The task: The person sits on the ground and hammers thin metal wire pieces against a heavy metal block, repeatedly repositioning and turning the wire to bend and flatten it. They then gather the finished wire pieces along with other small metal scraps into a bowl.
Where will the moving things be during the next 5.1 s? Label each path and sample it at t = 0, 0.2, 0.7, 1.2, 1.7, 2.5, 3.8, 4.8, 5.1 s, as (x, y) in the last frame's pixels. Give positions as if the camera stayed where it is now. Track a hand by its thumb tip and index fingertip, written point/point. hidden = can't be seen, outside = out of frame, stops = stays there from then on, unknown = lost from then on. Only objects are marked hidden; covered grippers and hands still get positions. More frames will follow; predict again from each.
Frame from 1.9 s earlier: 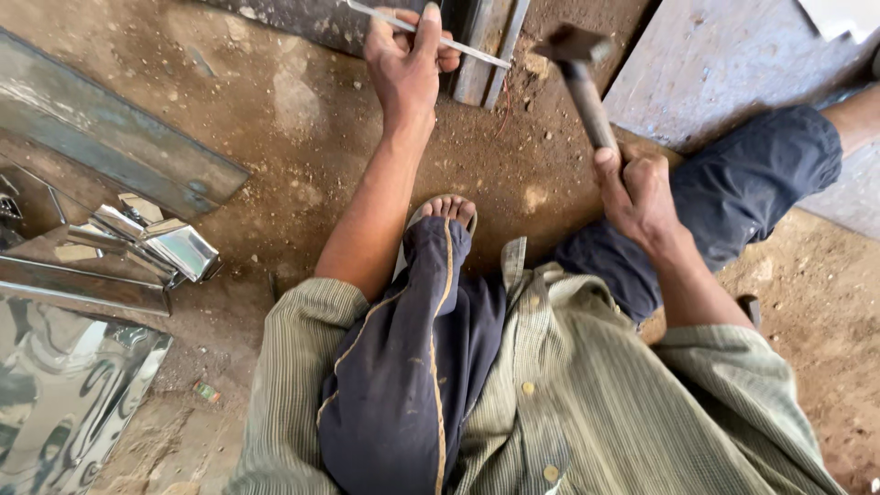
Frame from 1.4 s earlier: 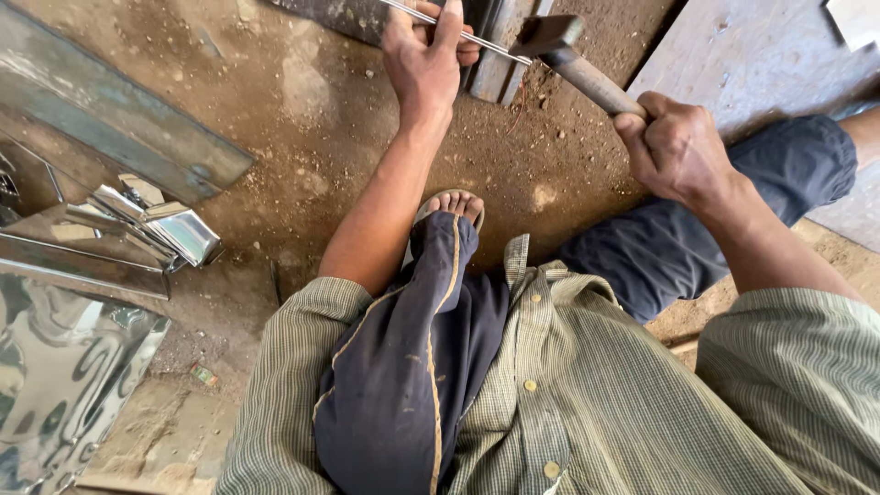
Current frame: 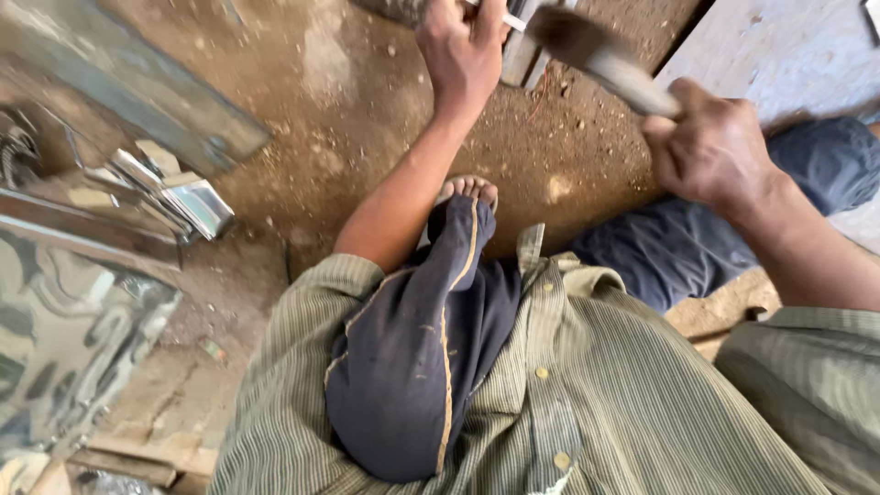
cross-peen hammer with wooden handle: (630, 83) (637, 89) (606, 67) (649, 114) (575, 188) (577, 186) (642, 123) (604, 104) (600, 118)
thin metal wire with bent ends: (481, 5) (477, 6) outside outside outside (350, 33) (517, 15) (492, 15) (508, 20)
left hand: outside/(477, 9) outside/(480, 3) outside outside outside (357, 28)/(358, 14) outside outside outside
right hand: (640, 119)/(673, 144) (639, 112)/(677, 137) (633, 117)/(678, 143) (625, 181)/(631, 216) (555, 227)/(582, 235) (572, 193)/(560, 219) (638, 168)/(621, 181) (608, 144)/(610, 163) (601, 158)/(595, 179)

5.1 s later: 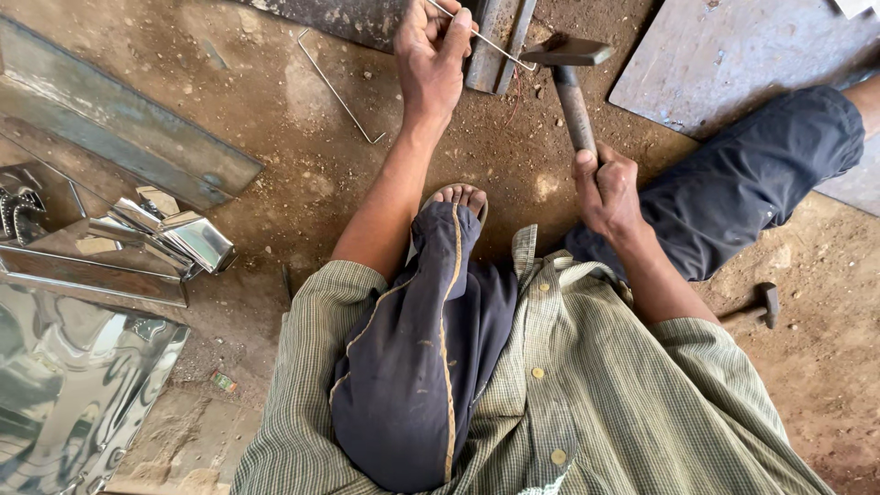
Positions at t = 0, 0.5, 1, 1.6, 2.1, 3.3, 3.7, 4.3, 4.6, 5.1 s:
cross-peen hammer with wooden handle: (576, 114) (584, 126) (572, 166) (566, 169) (566, 166) (581, 163) stops
thin metal wire with bent ends: (476, 33) (485, 38) (485, 34) (492, 44) (493, 45) hidden hidden (488, 38) stops
oval bowl of metal scraps: hidden hidden hidden hidden hidden outside outside outside (253, 325) (301, 170)
stack of flat cut sheet-metal pieces: hidden hidden hidden hidden hidden outside outside outside (240, 333) (291, 174)
left hand: (464, 14)/(456, 16) (467, 12)/(454, 32) (478, 22)/(473, 13) (470, 29)/outside (470, 29)/(456, 6) (254, 425)/(238, 435) (273, 491)/outside (254, 451)/(249, 457) (288, 309)/(283, 302) (351, 119)/(337, 112)
right hand: (582, 152)/(580, 174) (588, 160)/(582, 180) (549, 200)/(560, 223) (542, 193)/(554, 217) (556, 179)/(548, 208) unknown

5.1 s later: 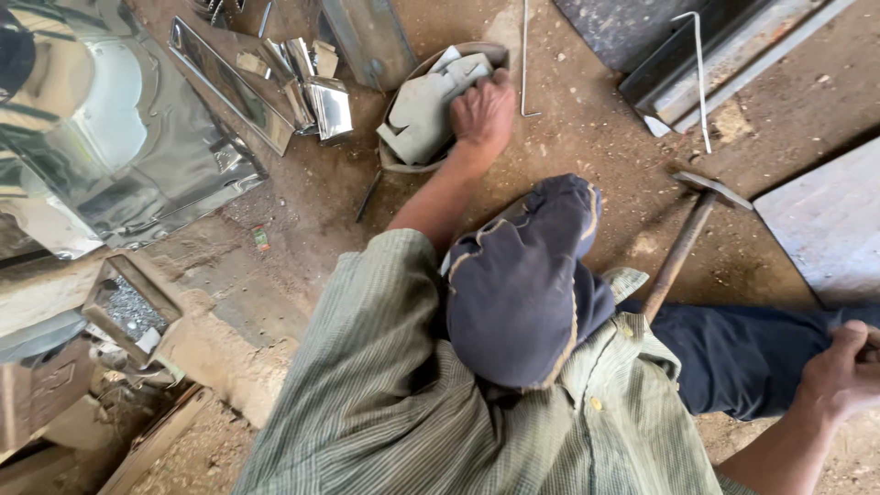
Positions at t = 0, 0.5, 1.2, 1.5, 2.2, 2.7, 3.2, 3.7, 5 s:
oval bowl of metal scraps: (440, 107) (450, 105) (451, 115) (444, 109) (460, 126) (455, 126) (456, 122) (460, 121) (448, 118)
stack of flat cut sheet-metal pieces: (430, 104) (451, 97) (453, 101) (455, 100) (471, 118) (467, 117) (469, 113) (478, 116) (533, 114)
left hand: (505, 92)/(497, 79) (466, 151)/(413, 73) (456, 147)/(423, 95) (459, 147)/(435, 103) (496, 207)/(470, 158) (452, 158)/(439, 131) (447, 165)/(440, 138) (461, 166)/(451, 133) (491, 146)/(479, 110)
right hand: (853, 337)/(838, 333) (803, 283)/(782, 306) (497, 159)/(502, 158) (479, 163)/(483, 151) (473, 160)/(508, 156) (472, 166)/(503, 156) (468, 162)/(485, 149) (477, 161)/(491, 157) (550, 176)/(570, 164)

